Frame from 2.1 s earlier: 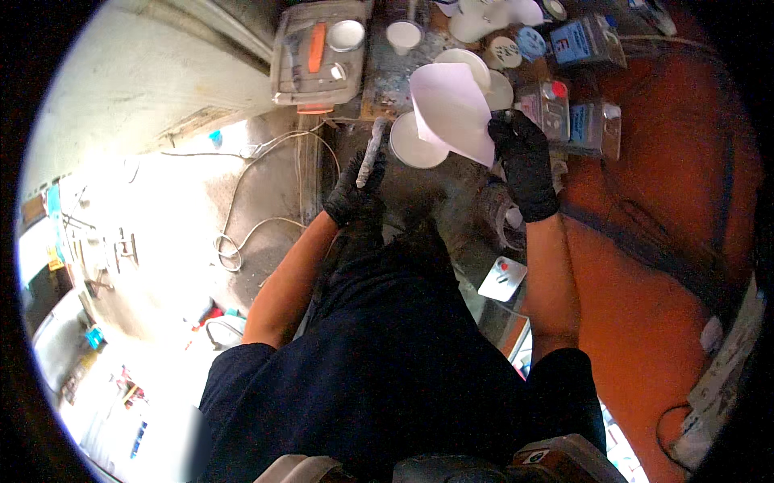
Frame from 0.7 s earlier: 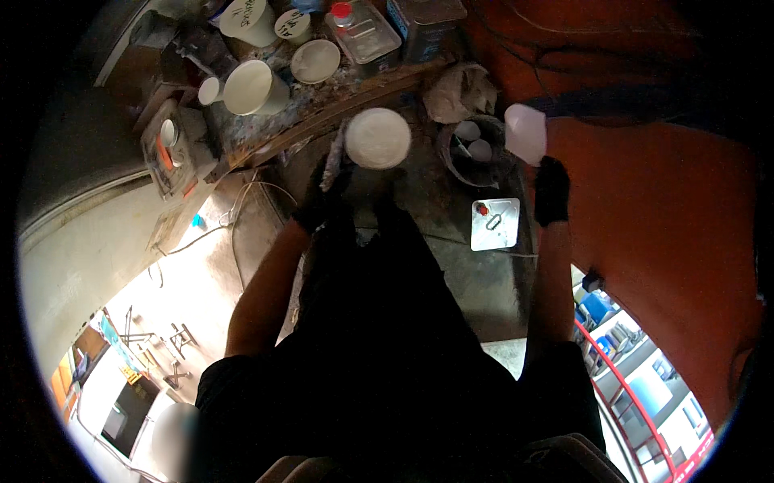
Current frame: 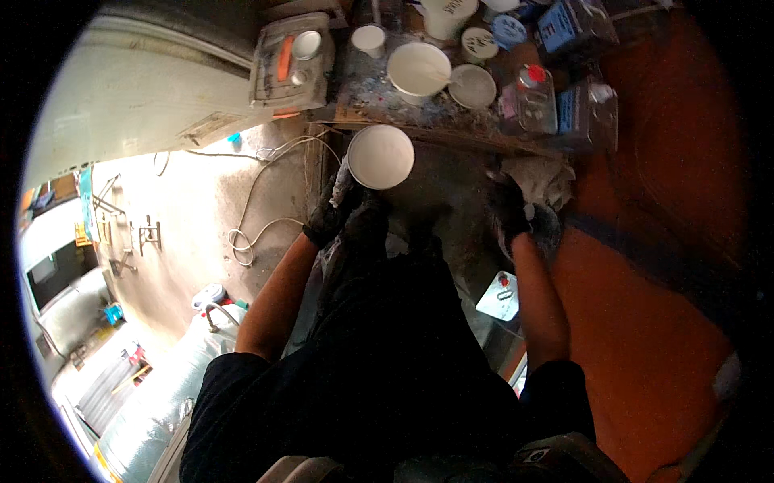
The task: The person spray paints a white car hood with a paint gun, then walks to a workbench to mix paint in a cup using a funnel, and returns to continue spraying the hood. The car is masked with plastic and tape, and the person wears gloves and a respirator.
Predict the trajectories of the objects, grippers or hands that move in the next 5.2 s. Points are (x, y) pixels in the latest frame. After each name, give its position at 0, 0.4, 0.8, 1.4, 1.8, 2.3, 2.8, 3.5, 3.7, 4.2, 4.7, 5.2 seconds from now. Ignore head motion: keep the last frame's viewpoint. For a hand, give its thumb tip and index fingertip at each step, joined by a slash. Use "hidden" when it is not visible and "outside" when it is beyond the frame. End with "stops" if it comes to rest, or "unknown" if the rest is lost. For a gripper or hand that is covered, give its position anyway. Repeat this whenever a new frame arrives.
metal spray gun with paint cup: (358, 171) (291, 202) (266, 207) (266, 158) (280, 152) (283, 154) (279, 184) (319, 367) (404, 435) outside outside (612, 478)
round paint cup lid: (307, 45) (307, 45) (325, 56) (245, 91) (199, 126) (205, 152) (214, 179) (277, 363) (357, 455) outside outside outside
grey air hose: hidden hidden hidden hidden hidden hidden hidden hidden hidden (476, 280) (638, 451) (571, 457)
left hand: (353, 194)/(354, 172) (292, 222)/(290, 202) (275, 221)/(264, 199) (266, 181)/(261, 164) (283, 176)/(279, 163) (286, 179)/(285, 166) (294, 207)/(281, 190) (359, 366)/(342, 371) (433, 424)/(412, 427) outside outside outside/(594, 481)
right hand: (493, 192)/(491, 179) (335, 83)/(361, 38) (325, 77)/(341, 41) (279, 111)/(251, 56) (242, 139)/(205, 96) (241, 154)/(208, 136) (241, 169)/(219, 175) (291, 261)/(293, 259) (407, 288)/(421, 273) (471, 337)/(471, 327) (596, 446)/(603, 440) (631, 440)/(637, 431)

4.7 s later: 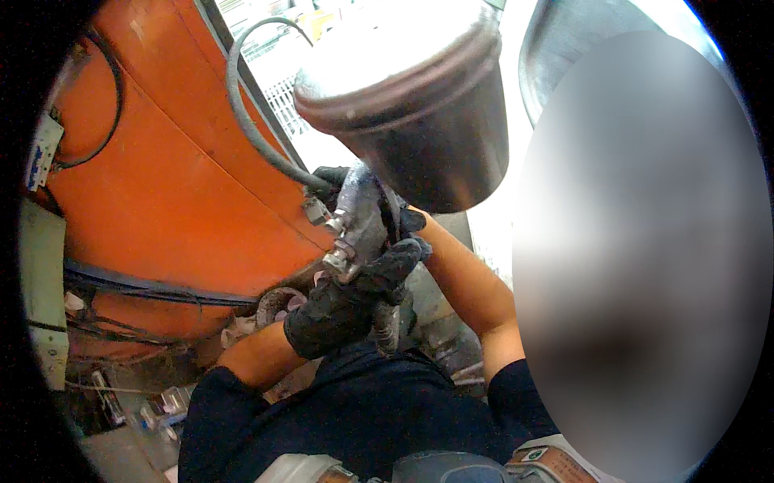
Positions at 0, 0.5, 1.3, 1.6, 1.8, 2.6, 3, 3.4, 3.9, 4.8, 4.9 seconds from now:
metal spray gun with paint cup: (381, 187) (318, 56) (222, 61) (199, 24) (187, 12) outside outside outside (182, 1) hidden hidden
round paint cup lid: (393, 54) (297, 9) (205, 72) (183, 35) (186, 7) outside outside outside outside hidden hidden
grey air hose: (248, 127) (386, 162) (216, 54) (216, 11) (177, 20) outside (199, 16) (198, 22) (190, 20) outside (188, 3)
booth door with window: (538, 54) hidden hidden hidden hidden (713, 100) (603, 239) (534, 213) outside (192, 6) (192, 6)
left hand: (402, 253)/(411, 256) (342, 67)/(354, 78) (251, 41)/(240, 48) (232, 5)/(221, 8) outside/(188, 3) (699, 310)/(693, 313) outside unknown
right hand: (328, 188)/(317, 179) (287, 100)/(278, 106) (240, 40)/(229, 58) outside/(208, 19) outside/(191, 13) outside outside/(168, 4) (190, 2)/(182, 6) (190, 7)/(184, 10) unknown

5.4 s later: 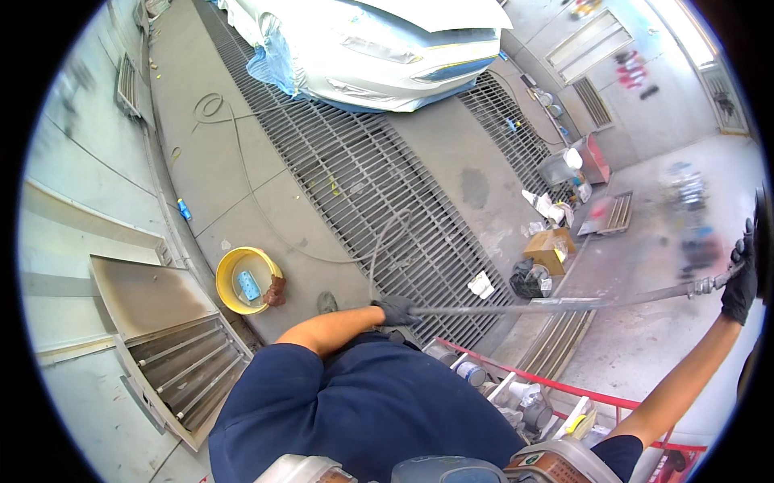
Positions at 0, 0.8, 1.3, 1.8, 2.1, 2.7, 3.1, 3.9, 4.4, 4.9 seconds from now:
metal spray gun with paint cup: (751, 242) (563, 221) (534, 155) (505, 66) (476, 46) (469, 40) (496, 37) (528, 35) (536, 37) (515, 40)
round paint cup lid: hidden (603, 224) (552, 146) (517, 54) (484, 34) (470, 29) (494, 26) (529, 23) (539, 27) (515, 27)
grey air hose: (447, 310) (358, 224) (443, 170) (457, 108) (448, 84) (458, 75) (497, 73) (543, 64) (549, 67) (546, 77)
left hand: (417, 320)/(411, 314) (288, 210)/(279, 222) (368, 157)/(363, 160) (399, 138)/(394, 146) (407, 121)/(403, 128) (430, 107)/(429, 114) (471, 102)/(472, 107) (532, 85)/(529, 87) (541, 85)/(540, 85) (540, 96)/(536, 98)
right hand: (744, 224)/(745, 207) (527, 230)/(532, 225) (527, 163)/(526, 163) (500, 73)/(500, 74) (472, 52)/(472, 53) (469, 45)/(470, 48) (498, 41)/(497, 45) (528, 40)/(527, 40) (533, 41)/(532, 43) (514, 46)/(512, 47)

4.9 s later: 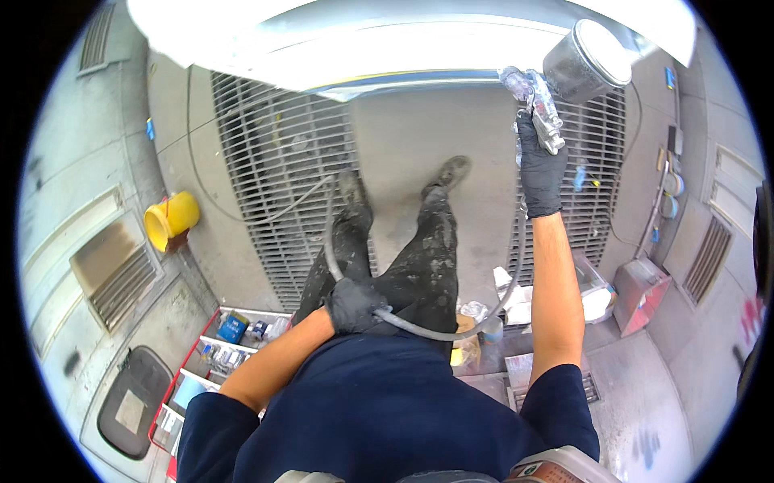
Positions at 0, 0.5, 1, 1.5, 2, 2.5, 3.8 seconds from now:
metal spray gun with paint cup: (553, 94) (300, 105) (549, 95) (671, 128) (606, 125) (352, 120) (618, 143)
round paint cup lid: (602, 52) (309, 37) (598, 57) (700, 120) (649, 110) (375, 64) (648, 147)
grey air hose: (405, 325) (303, 329) (405, 322) (517, 303) (443, 319) (332, 334) (474, 292)
left hand: (379, 316)/(373, 305) (312, 316)/(301, 304) (397, 306)/(377, 302) (486, 289)/(470, 287) (424, 300)/(408, 297) (336, 320)/(323, 319) (433, 290)/(427, 286)
right hand: (517, 114)/(519, 110) (286, 140)/(299, 139) (519, 112)/(520, 116) (647, 127)/(646, 128) (580, 135)/(586, 130) (336, 155)/(347, 148) (599, 138)/(603, 138)

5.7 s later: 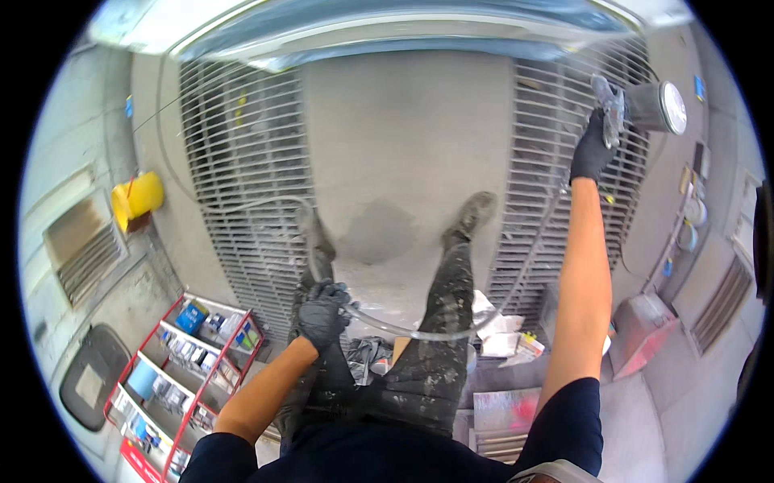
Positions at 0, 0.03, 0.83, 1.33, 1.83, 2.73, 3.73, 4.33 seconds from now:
metal spray gun with paint cup: (625, 111) (603, 109) (468, 79) (653, 123) (455, 90) (491, 87) (506, 84) (306, 72)
round paint cup lid: (674, 107) (655, 102) (504, 39) (691, 130) (502, 66) (534, 62) (544, 78) (290, 43)
grey air hose: (387, 326) (373, 329) (382, 303) (465, 277) (328, 285) (406, 205) (430, 179) (371, 201)
left hand: (353, 310)/(351, 297) (343, 314)/(343, 300) (353, 309)/(350, 295) (406, 281)/(403, 269) (317, 291)/(311, 281) (380, 213)/(374, 208) (386, 180)/(378, 173) (344, 189)/(340, 187)
right hand: (595, 111)/(599, 110) (571, 110)/(575, 108) (448, 99)/(454, 99) (626, 116)/(629, 115) (428, 105)/(429, 108) (468, 100)/(474, 97) (483, 100)/(488, 92) (311, 96)/(314, 85)

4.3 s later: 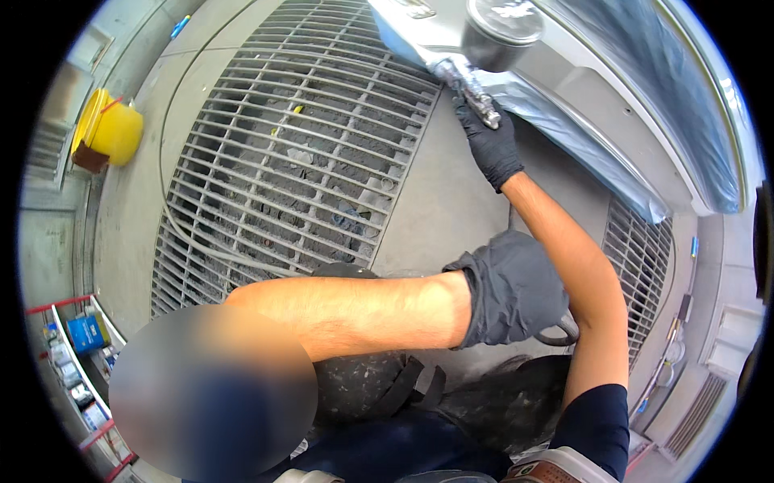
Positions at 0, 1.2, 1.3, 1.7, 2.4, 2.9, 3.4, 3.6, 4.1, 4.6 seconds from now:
metal spray gun with paint cup: (481, 72) (690, 249) (684, 243) (690, 230) (714, 201) (697, 225) (718, 222) (728, 220) (714, 239) (732, 215)
round paint cup lid: (505, 17) (710, 246) (707, 238) (707, 221) (722, 195) (698, 205) (725, 209) (739, 220) (714, 217) (743, 210)
grey air hose: (564, 338) (617, 280) (639, 275) (701, 327) (736, 304) (726, 339) (735, 348) (739, 345) (728, 360) (741, 348)
left hand: (536, 306)/(528, 299) (568, 180)/(569, 169) (614, 186)/(609, 177) (708, 306)/(709, 299) (714, 334)/(710, 338) (714, 375)/(710, 378) (707, 397)/(703, 401) stops
right hand: (463, 111)/(469, 100) (678, 247)/(674, 245) (674, 251)/(672, 246) (685, 239)/(680, 235) (712, 207)/(707, 205) (701, 243)/(695, 239) (718, 235)/(715, 231) (724, 224)/(721, 220) (715, 262)/(712, 255) (728, 225)/(725, 221)

